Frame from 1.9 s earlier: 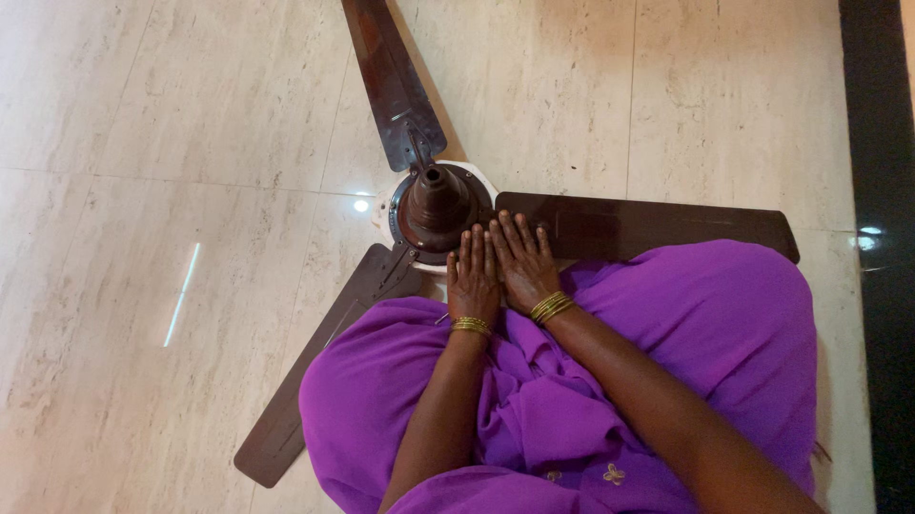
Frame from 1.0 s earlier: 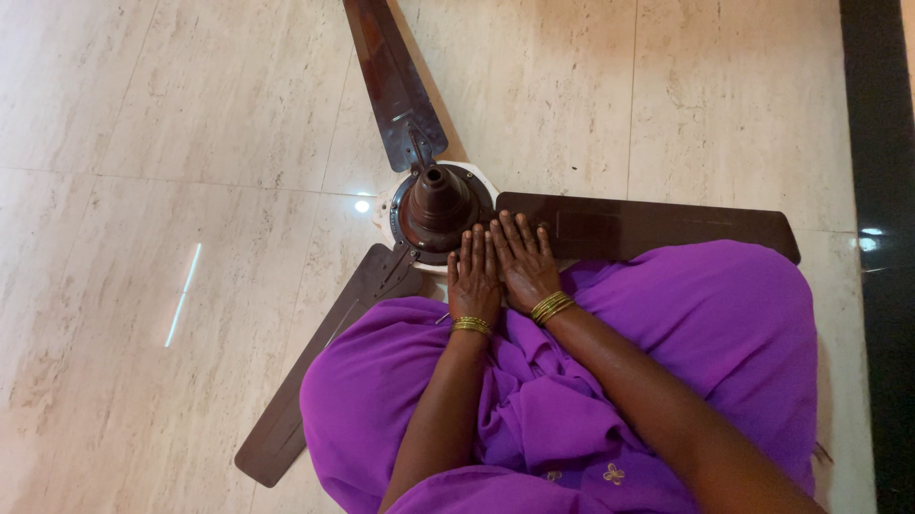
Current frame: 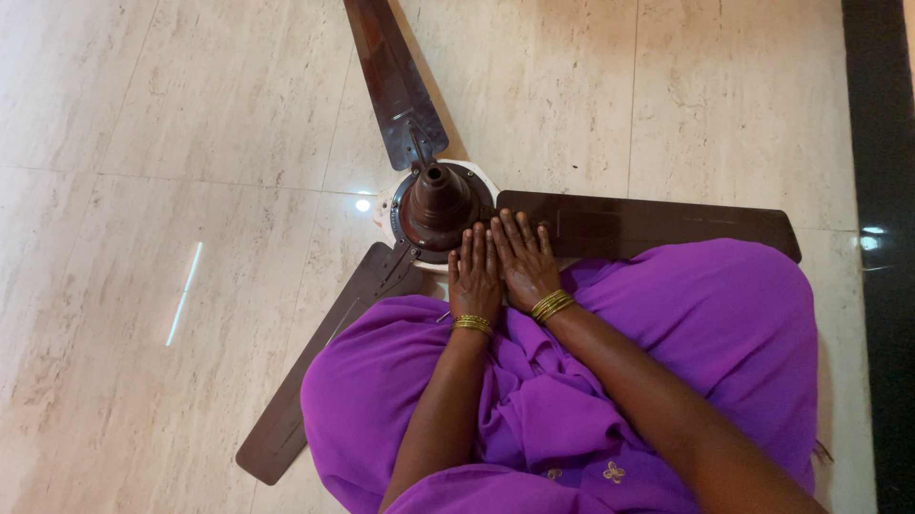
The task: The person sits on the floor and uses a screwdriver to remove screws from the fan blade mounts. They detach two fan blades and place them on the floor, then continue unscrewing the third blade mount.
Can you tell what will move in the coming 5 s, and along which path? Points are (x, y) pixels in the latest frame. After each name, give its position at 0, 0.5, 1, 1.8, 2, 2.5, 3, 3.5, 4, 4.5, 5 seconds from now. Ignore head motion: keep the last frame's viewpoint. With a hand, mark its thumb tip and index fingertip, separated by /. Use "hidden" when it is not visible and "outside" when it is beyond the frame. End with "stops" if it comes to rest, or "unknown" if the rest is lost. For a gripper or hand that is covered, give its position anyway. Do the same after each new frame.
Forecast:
dark brown fan blade: (648, 226) (648, 226) (648, 226) (638, 199) (638, 196) (640, 130) (649, 82) (650, 84) (627, 83) stops
yellow-handled screwdriver: hidden hidden hidden hidden hidden (470, 246) (472, 239) (474, 245) (374, 251) (367, 257) (404, 257)
left hand: (494, 266)/(487, 229) (493, 260)/(488, 226) (485, 259)/(479, 222) (460, 249)/(453, 219) (462, 244)/(461, 215) (466, 249)/(463, 210) (467, 239)/(466, 202) (468, 239)/(465, 207) (372, 243)/(359, 213) (368, 250)/(351, 223) (410, 259)/(393, 227)
right hand: (502, 262)/(497, 219) (504, 257)/(498, 215) (510, 257)/(498, 205) (529, 225)/(522, 246) (549, 206)/(533, 224) (576, 154)/(577, 157) (652, 127)/(667, 133) (640, 162)/(649, 164) (598, 274)/(615, 273) (527, 288)/(529, 287) (524, 266)/(517, 260)

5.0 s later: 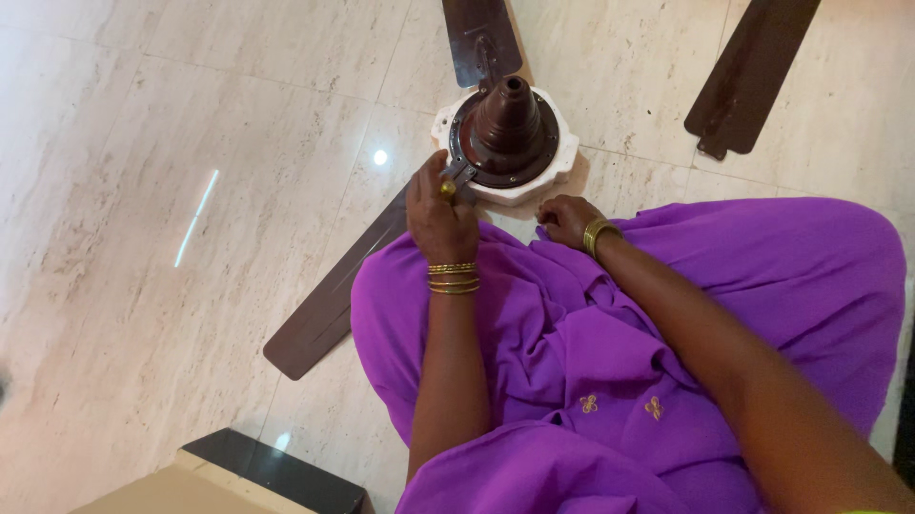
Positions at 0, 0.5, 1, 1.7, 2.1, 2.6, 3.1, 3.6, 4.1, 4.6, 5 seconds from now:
dark brown fan blade: (346, 273) (346, 273) (346, 288) (331, 304) (334, 304) (334, 308) (337, 302) stops
yellow-handled screwdriver: (448, 188) (575, 212) (581, 199) (562, 206) (513, 172) (458, 170) stops
left hand: (452, 193)/(443, 153) (603, 214)/(568, 151) (467, 233)/(409, 168) (466, 226)/(410, 163) (453, 200)/(415, 160) (446, 189)/(412, 158) (457, 194)/(419, 157) (456, 189)/(420, 155) (461, 194)/(421, 153) (460, 188)/(424, 154) (458, 186)/(424, 153)
right hand: (547, 225)/(541, 218) (557, 210)/(558, 200) (562, 196)/(563, 192) (555, 204)/(558, 196) (516, 167)/(519, 154) (455, 167)/(461, 157) (447, 161)/(461, 156) (448, 158)/(461, 153) (448, 159)/(453, 127) (454, 166)/(438, 138) (455, 162)/(452, 143)

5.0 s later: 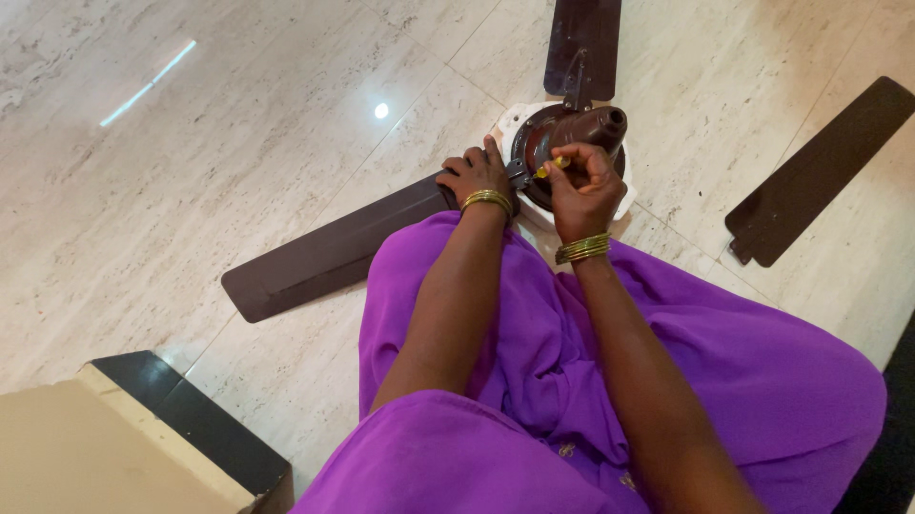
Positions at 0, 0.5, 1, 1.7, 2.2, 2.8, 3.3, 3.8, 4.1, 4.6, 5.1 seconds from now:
dark brown fan blade: (360, 241) (359, 243) (359, 242) (354, 240) (351, 238) (353, 237) (350, 232) (346, 232) (347, 228) (349, 233) (365, 218)
yellow-handled screwdriver: (549, 170) (550, 171) (550, 169) (546, 167) (545, 166) (569, 154) (576, 191) (583, 221) (585, 213) (604, 228) (634, 234)
left hand: (502, 184)/(485, 136) (503, 188)/(486, 135) (503, 190)/(485, 134) (499, 187)/(483, 132) (500, 194)/(481, 135) (495, 185)/(482, 131) (502, 179)/(481, 132) (505, 174)/(479, 131) (500, 175)/(480, 129) (488, 179)/(482, 127) (510, 212)/(493, 126)
right hand: (548, 164)/(561, 146) (557, 165)/(571, 147) (562, 163)/(574, 146) (557, 164)/(566, 145) (557, 161)/(564, 146) (592, 144)/(599, 125) (511, 177)/(531, 181) (510, 173)/(528, 179) (512, 171)/(527, 176) (532, 189)/(537, 180) (621, 233)/(620, 226)

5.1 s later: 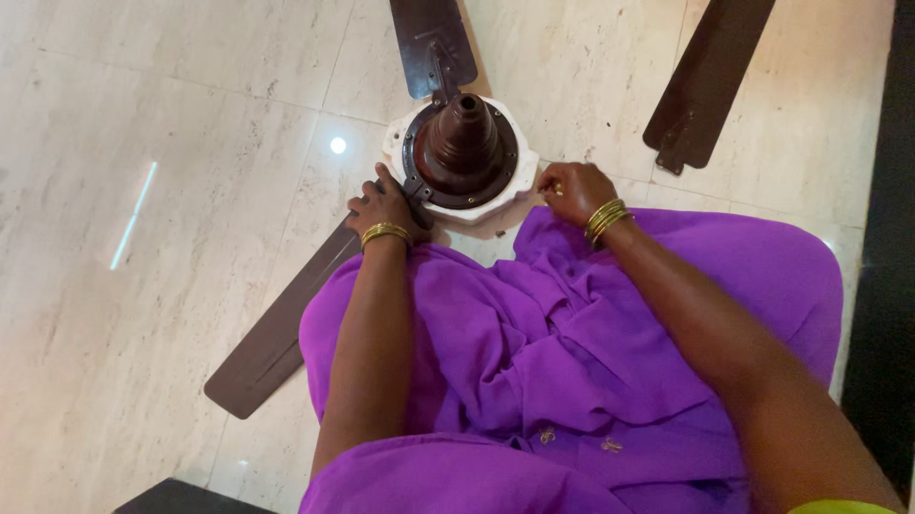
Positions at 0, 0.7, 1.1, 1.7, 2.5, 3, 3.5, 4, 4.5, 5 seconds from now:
dark brown fan blade: (299, 303) (306, 294) (320, 248) (496, 133) outside (680, 65) (683, 90) (691, 78) (704, 93) (710, 100)
yellow-handled screwdriver: (559, 188) (559, 220) (545, 196) hidden hidden (647, 159) (660, 163) (675, 169) (689, 184) (645, 209)
left hand: (432, 229)/(375, 162) (428, 240)/(373, 168) (416, 224)/(384, 137) (538, 272)/(586, 267) (532, 232)/(583, 228) (501, 211)/(556, 188) (508, 220)/(543, 188) (507, 221)/(531, 189) (460, 193)/(445, 158) (441, 198)/(426, 181)
right hand: (546, 194)/(543, 188) (496, 233)/(499, 228) (512, 190)/(515, 192) (519, 221)/(494, 226) (562, 123)/(558, 136) (669, 85)/(678, 107) (673, 122)/(690, 128) (621, 124)/(641, 114) (648, 152)/(654, 128) (560, 179)/(575, 182)

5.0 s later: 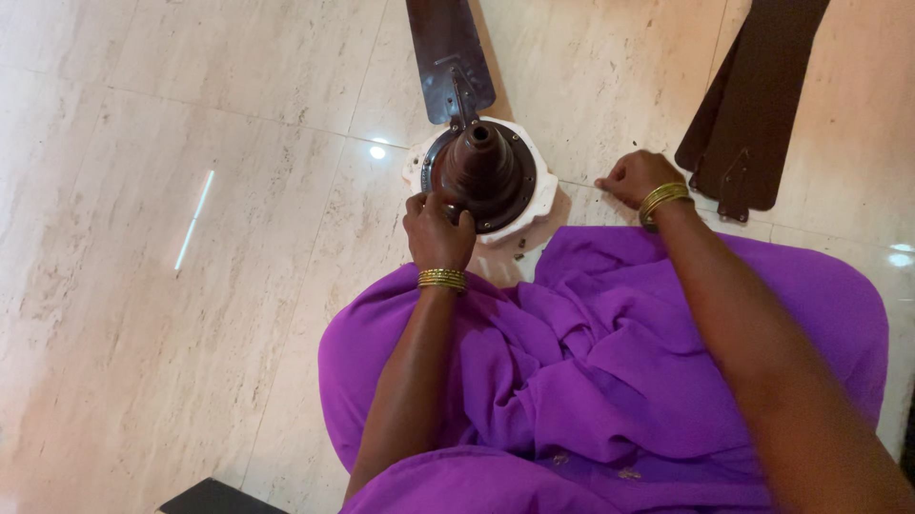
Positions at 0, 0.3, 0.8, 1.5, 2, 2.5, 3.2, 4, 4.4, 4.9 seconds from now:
yellow-handled screwdriver: (692, 220) (658, 237) (653, 255) (649, 259) (659, 257) (617, 239) (562, 217) (558, 220) hidden hidden
brown ceiling fan motor: (478, 173) (478, 173) (478, 173) (478, 173) (478, 173) (478, 173) (476, 200) stops
white foam base: (480, 181) (480, 181) (480, 181) (480, 181) (480, 181) (477, 197) (475, 211) stops
left hand: (464, 215)/(450, 198) (458, 222)/(447, 212) (465, 229)/(462, 224) (552, 265)/(551, 260) (540, 255)/(537, 249) (519, 246)/(516, 234) (446, 220)/(405, 227) (433, 206)/(399, 205) (431, 202)/(404, 193) (434, 200)/(406, 189)
right hand: (597, 187)/(614, 189) (574, 251)/(586, 234) (588, 279)/(585, 279) (580, 283)/(580, 277) (571, 281)/(582, 269) (548, 228)/(565, 197) (535, 219)/(547, 202) (530, 230)/(549, 213) (527, 248)/(548, 233) (527, 245)/(550, 234)

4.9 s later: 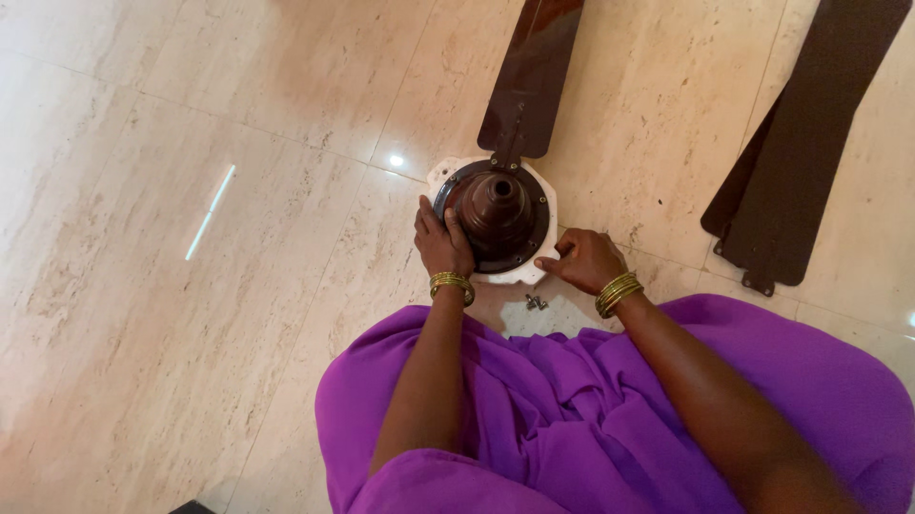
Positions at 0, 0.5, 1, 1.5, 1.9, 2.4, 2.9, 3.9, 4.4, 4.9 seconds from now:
yellow-handled screwdriver: hidden hidden hidden hidden hidden hidden (626, 204) (532, 148) (531, 151) (522, 155)
left hand: (448, 211)/(420, 197) (489, 223)/(451, 183) (533, 213)/(505, 156) (517, 217)/(492, 177) (494, 259)/(454, 173) (498, 266)/(453, 188) (489, 276)/(442, 195) (481, 278)/(433, 194) stops
right hand: (537, 265)/(560, 256) (539, 264)/(565, 257) (540, 270)/(568, 259) (540, 270)/(566, 261) (540, 273)/(566, 265) (542, 273)/(568, 264) (623, 214)/(605, 184) (524, 147)/(537, 129) (523, 148)/(538, 133) (518, 153)/(528, 120)

